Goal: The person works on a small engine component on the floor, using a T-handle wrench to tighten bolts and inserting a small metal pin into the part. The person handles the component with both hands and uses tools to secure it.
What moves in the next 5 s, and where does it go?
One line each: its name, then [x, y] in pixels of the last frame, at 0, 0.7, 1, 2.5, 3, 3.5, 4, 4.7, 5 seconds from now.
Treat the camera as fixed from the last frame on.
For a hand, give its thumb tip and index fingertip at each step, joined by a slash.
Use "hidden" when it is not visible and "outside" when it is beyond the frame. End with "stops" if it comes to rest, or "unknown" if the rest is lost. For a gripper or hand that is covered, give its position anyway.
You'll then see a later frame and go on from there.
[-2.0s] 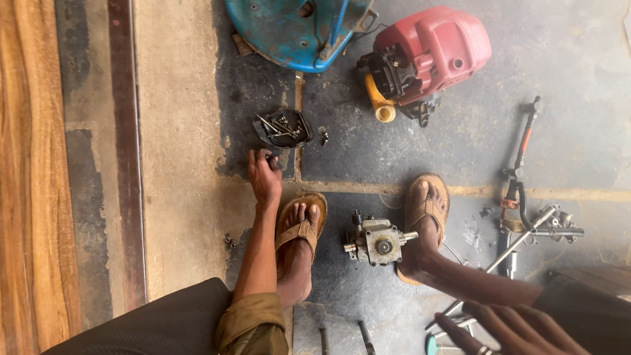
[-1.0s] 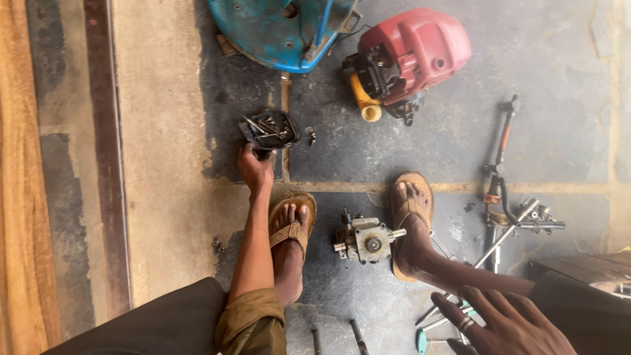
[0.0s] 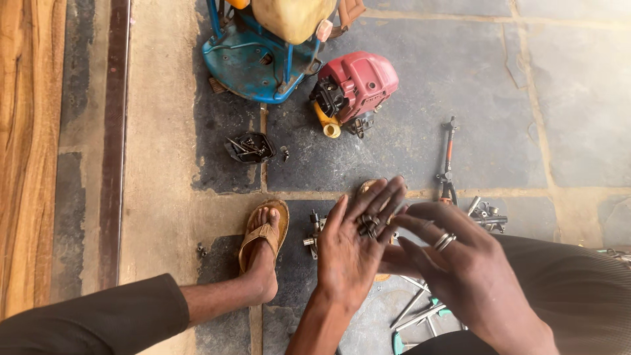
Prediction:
metal pump gearbox housing: [317, 237] [317, 237] [317, 237] [317, 237] [317, 237] [317, 237] [317, 237] [341, 236] [343, 238]
handful of small bolts: [368, 226] [369, 256] [374, 248] [364, 247] [364, 251] [368, 237] [306, 208] [306, 196] [310, 196]
left hand: [343, 197]/[382, 182] [332, 223]/[390, 209] [345, 222]/[392, 212] [338, 222]/[381, 210] [345, 222]/[384, 214] [371, 241]/[378, 203] [312, 206]/[317, 201] [298, 194]/[304, 191] [301, 193]/[307, 190]
right hand: [402, 258]/[397, 220] [376, 254]/[371, 241] [411, 231]/[393, 220] [387, 248]/[384, 225] [398, 249]/[388, 226] [405, 246]/[400, 221] [400, 243]/[394, 224] [361, 232]/[354, 221] [364, 235]/[351, 221]

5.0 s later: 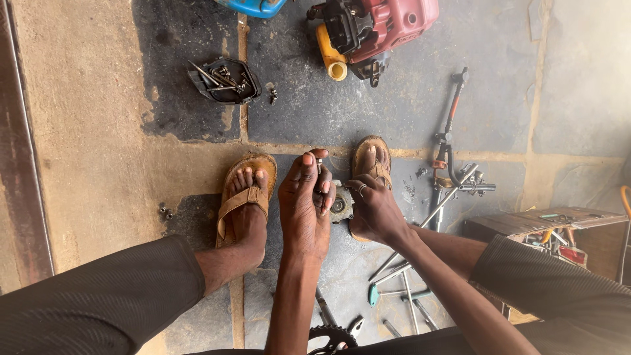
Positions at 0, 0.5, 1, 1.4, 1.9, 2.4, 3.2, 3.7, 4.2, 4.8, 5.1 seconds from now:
handful of small bolts: [319, 166] [330, 166] [338, 166] [329, 168] [328, 167] [329, 168] [328, 167] [333, 168] [333, 172] [330, 193] [331, 192]
left hand: [307, 162]/[315, 158] [319, 160]/[336, 156] [326, 159]/[338, 153] [318, 159]/[333, 153] [315, 158]/[332, 151] [316, 158]/[335, 153] [313, 157]/[332, 152] [320, 158]/[338, 154] [324, 157]/[341, 153] [329, 162]/[346, 151] [329, 165]/[350, 151]
right hand: [359, 199]/[346, 182] [358, 195]/[348, 176] [362, 206]/[340, 163] [360, 192]/[338, 162] [357, 183]/[344, 164] [367, 190]/[344, 173] [351, 187]/[351, 183] [359, 188]/[353, 185] [355, 186]/[343, 165] [351, 187]/[357, 189] [357, 182]/[358, 189]

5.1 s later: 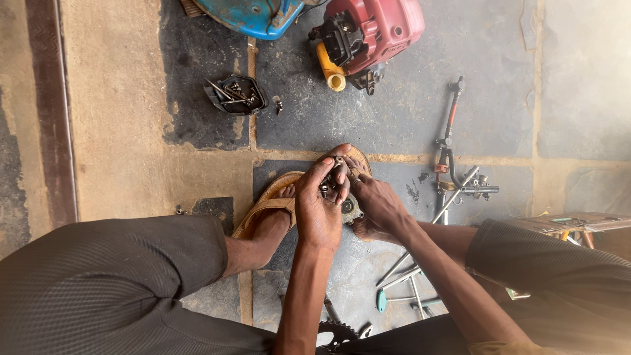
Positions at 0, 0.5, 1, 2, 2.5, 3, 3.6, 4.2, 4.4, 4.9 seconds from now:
left hand: [326, 161]/[345, 148] [337, 169]/[341, 154] [320, 175]/[319, 166] [326, 173]/[324, 166] stops
right hand: [361, 187]/[362, 194] [355, 185]/[347, 167] [368, 214]/[362, 206] [365, 217]/[362, 214] [376, 219]/[361, 209] [368, 218]/[362, 215] [368, 218]/[360, 216] [366, 214]/[357, 204] [360, 216]/[366, 216] [367, 225]/[364, 203]

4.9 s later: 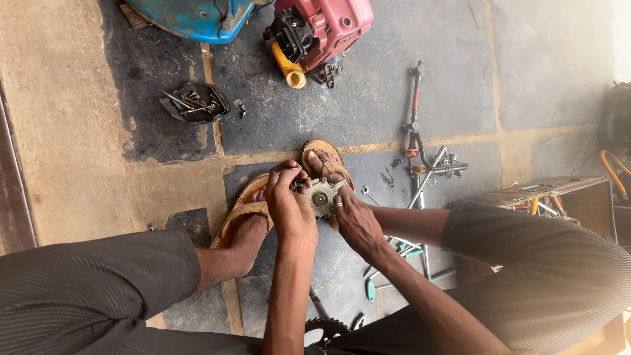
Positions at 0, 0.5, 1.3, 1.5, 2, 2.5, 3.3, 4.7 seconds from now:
left hand: [295, 169]/[293, 165] [297, 169]/[297, 165] [299, 168]/[299, 165] [295, 167]/[294, 164] [297, 169]/[297, 166] [295, 169]/[295, 165] [297, 169]/[296, 164] [285, 179]/[286, 169]
right hand: [348, 218]/[342, 196] [341, 221]/[343, 197] [342, 211]/[333, 192] [348, 207]/[334, 192] [345, 211]/[336, 198] [339, 209]/[338, 200] [345, 206]/[340, 198] [337, 203]/[338, 202]

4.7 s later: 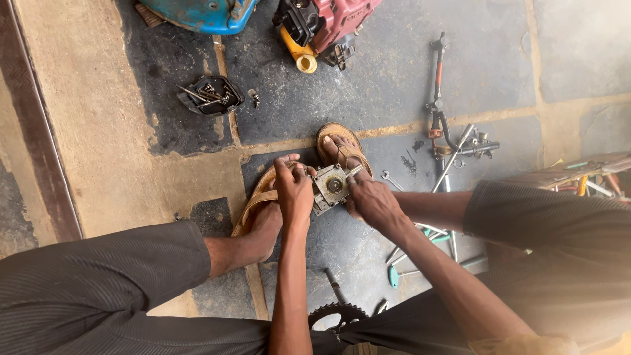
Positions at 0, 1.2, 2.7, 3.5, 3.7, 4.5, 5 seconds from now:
left hand: [301, 167]/[302, 157] [331, 158]/[323, 171] [311, 177]/[309, 169] [316, 185]/[314, 174] [317, 187]/[312, 177] stops
right hand: [356, 189]/[357, 188] [349, 181]/[355, 182] [333, 207]/[333, 196] [332, 210]/[338, 211] [332, 210]/[325, 194] [335, 210]/[333, 201] [336, 210]/[337, 205]

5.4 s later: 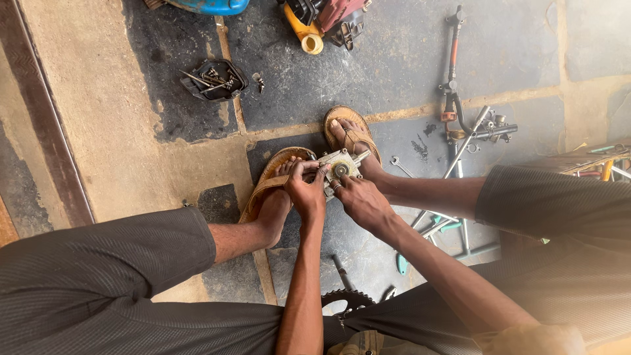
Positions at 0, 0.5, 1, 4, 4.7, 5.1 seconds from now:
metal pump gearbox housing: [338, 171] [335, 174] [328, 180] [356, 162] [326, 180] [327, 182]
left hand: [324, 169]/[318, 165] [325, 170]/[322, 161] [329, 177]/[323, 161] [454, 178]/[469, 153] [320, 170]/[314, 149] [322, 170]/[316, 151]
right hand: [347, 195]/[337, 181] [340, 168]/[339, 153] [339, 171]/[330, 161] unknown

